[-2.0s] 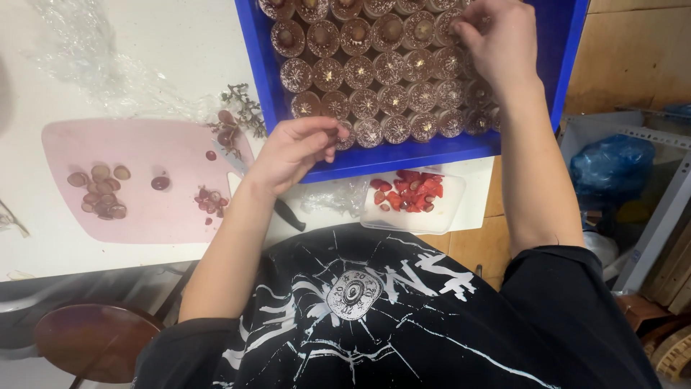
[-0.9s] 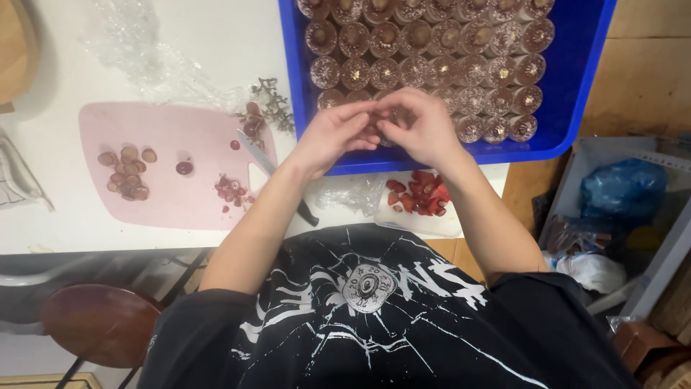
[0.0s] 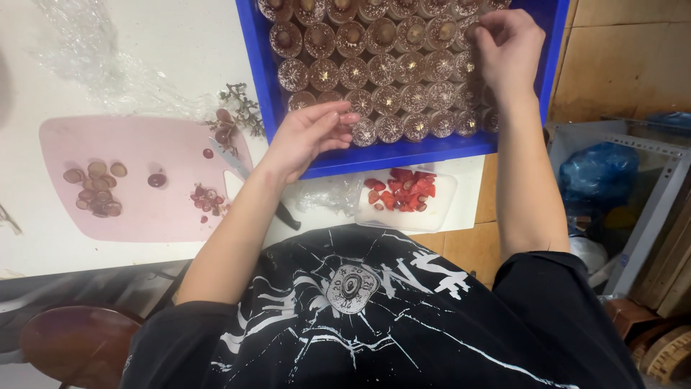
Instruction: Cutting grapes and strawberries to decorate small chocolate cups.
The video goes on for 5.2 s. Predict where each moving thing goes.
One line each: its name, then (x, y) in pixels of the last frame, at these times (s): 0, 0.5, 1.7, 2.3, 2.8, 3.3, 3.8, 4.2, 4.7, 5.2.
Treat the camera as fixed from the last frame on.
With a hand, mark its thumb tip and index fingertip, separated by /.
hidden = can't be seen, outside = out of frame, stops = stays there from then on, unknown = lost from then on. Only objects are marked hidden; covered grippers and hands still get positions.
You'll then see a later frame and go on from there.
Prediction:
red grape slice: hidden hidden (500, 34) (496, 31) (497, 30) (500, 27) (466, 20) (466, 20) hidden hidden
round grape slice: hidden hidden hidden hidden hidden hidden hidden (315, 142) (278, 101) (272, 97)
left hand: (335, 115)/(348, 103) (331, 108)/(347, 101) (329, 107)/(343, 102) (329, 107)/(343, 102) (329, 109)/(342, 103) (329, 109)/(343, 103) (326, 102)/(333, 94) (325, 138)/(321, 95) (264, 172)/(266, 155) (244, 180)/(246, 163)
right hand: (480, 32)/(486, 22) (394, 93)/(397, 87) (503, 40)/(512, 27) (511, 34)/(509, 25) (507, 37)/(506, 26) (510, 32)/(510, 23) (500, 38)/(507, 28) (338, 145)/(332, 130) (298, 92)/(298, 80) (294, 89)/(293, 79)

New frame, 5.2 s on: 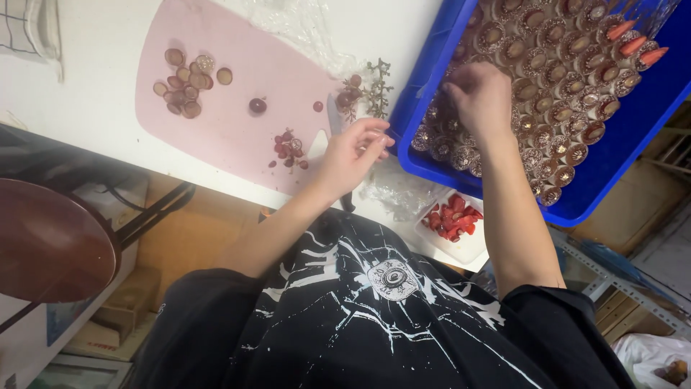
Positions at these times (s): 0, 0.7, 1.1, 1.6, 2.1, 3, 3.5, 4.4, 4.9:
round grape slice: (447, 84) hidden hidden hidden (449, 64) stops
brownish grape slice: hidden hidden hidden (286, 95) (456, 139) (468, 79) stops
dark red grape slice: hidden hidden hidden hidden hidden hidden hidden (492, 113) (497, 88)
left hand: (381, 141)/(387, 127) (277, 112)/(272, 94) (253, 93)/(246, 73) (304, 97)/(300, 86) (437, 156)/(457, 144) (196, 86)/(170, 73) (189, 69)/(183, 67) (437, 139)/(441, 123) (429, 137)/(434, 125)
right hand: (448, 88)/(454, 79) (488, 135)/(492, 128) (478, 136)/(480, 132) (449, 151)/(450, 142) (457, 149)/(458, 140) (471, 84)/(475, 77) (500, 102)/(510, 89) (489, 118)/(491, 113) (496, 96)/(504, 90)

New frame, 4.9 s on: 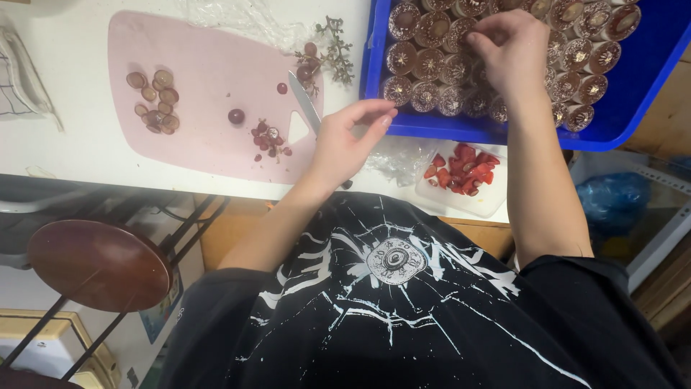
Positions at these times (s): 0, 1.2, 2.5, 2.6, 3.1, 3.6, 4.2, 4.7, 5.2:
left hand: (387, 120)/(392, 104) (150, 107)/(148, 108) (378, 133)/(386, 127) (377, 133)/(386, 129) (378, 134)/(386, 129) (377, 135)/(384, 131) (377, 137)/(384, 133) (376, 134)/(384, 130) (404, 134)/(417, 108)
right hand: (474, 41)/(482, 32) (536, 72)/(542, 67) (504, 54)/(508, 43) (500, 50)/(505, 40) (498, 51)/(501, 43) (498, 54)/(503, 50) (498, 47)/(503, 39) (500, 50)/(508, 41) (424, 153)/(423, 129)

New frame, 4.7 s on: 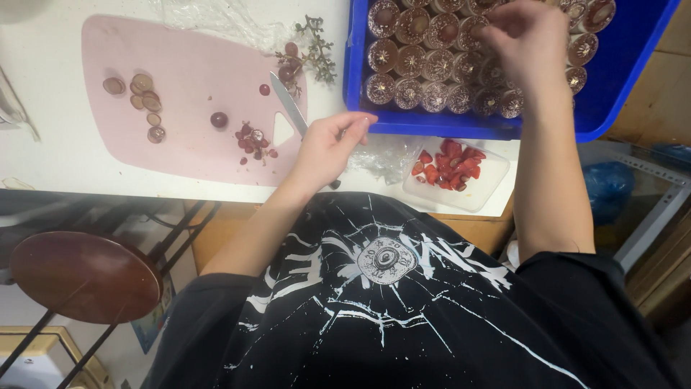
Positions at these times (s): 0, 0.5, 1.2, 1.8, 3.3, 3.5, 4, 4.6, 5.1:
purple-rimmed grape slice: hidden (404, 127) (413, 135) (504, 34) stops
reddish grape slice: hidden hidden hidden (377, 135) (439, 111) (536, 39) (529, 43) (534, 41) (534, 41)
small grape slice: hidden hidden hidden hidden hidden hidden hidden (378, 127) (408, 122)
left hand: (364, 125)/(373, 121) (393, 124)/(406, 97) (395, 133)/(406, 129) (377, 126)/(386, 123) (408, 125)/(409, 115) (394, 123)/(395, 116) (388, 127)/(390, 120) (369, 101)/(389, 93) (406, 133)/(417, 92)
right hand: (487, 36)/(495, 26) (413, 143)/(412, 118) (428, 141)/(424, 127) (508, 39)/(516, 33) (442, 119)/(448, 109) (533, 50)/(543, 40) (531, 49)/(540, 37) (525, 70)/(527, 65) (414, 144)/(415, 114)

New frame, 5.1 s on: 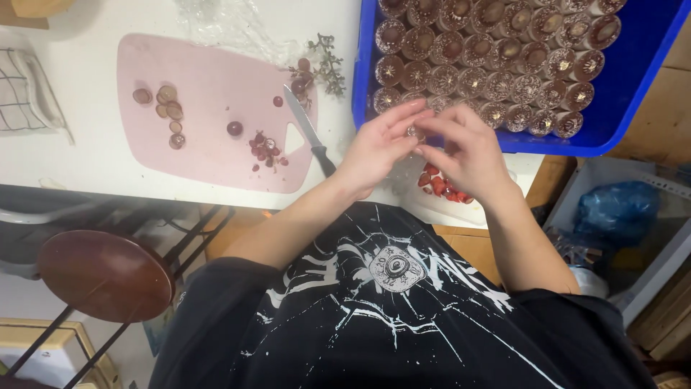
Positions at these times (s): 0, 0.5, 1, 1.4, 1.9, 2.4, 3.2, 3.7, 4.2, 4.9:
small grape slice: (413, 132) (416, 137) (579, 70) (566, 74) (578, 71) hidden hidden hidden hidden hidden
left hand: (412, 142)/(423, 104) (418, 153)/(413, 95) (408, 150)/(408, 107) (402, 149)/(401, 108) (404, 148)/(403, 109) (439, 156)/(441, 122) (415, 148)/(415, 129) (409, 145)/(411, 129) (407, 145)/(410, 132) (393, 142)/(395, 130)
right hand: (418, 153)/(420, 123) (428, 142)/(428, 132) (580, 77)/(586, 70) (570, 75)/(576, 77) (580, 81)/(588, 72) (456, 147)/(451, 137) (566, 109)/(567, 105) (594, 99)/(597, 98) (591, 85)/(599, 72) (589, 70)/(597, 57)

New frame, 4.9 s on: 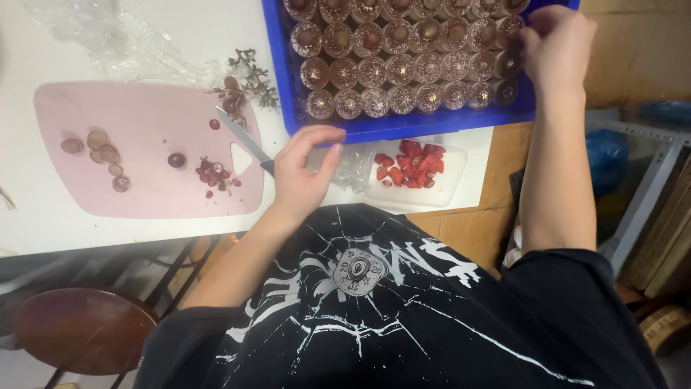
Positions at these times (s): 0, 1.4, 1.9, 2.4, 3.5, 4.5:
dark grape slice: hidden (120, 155) (327, 172) (375, 177) (357, 144) (356, 77)
left hand: (338, 147)/(337, 136) (120, 141)/(116, 137) (321, 149)/(324, 136) (377, 155)/(381, 151) (343, 139)/(361, 146) (306, 143)/(331, 144)
right hand: (529, 34)/(534, 20) (345, 172)/(343, 168) (329, 186)/(332, 155) (377, 188)/(375, 177) (369, 147)/(371, 139) (361, 78)/(365, 70)

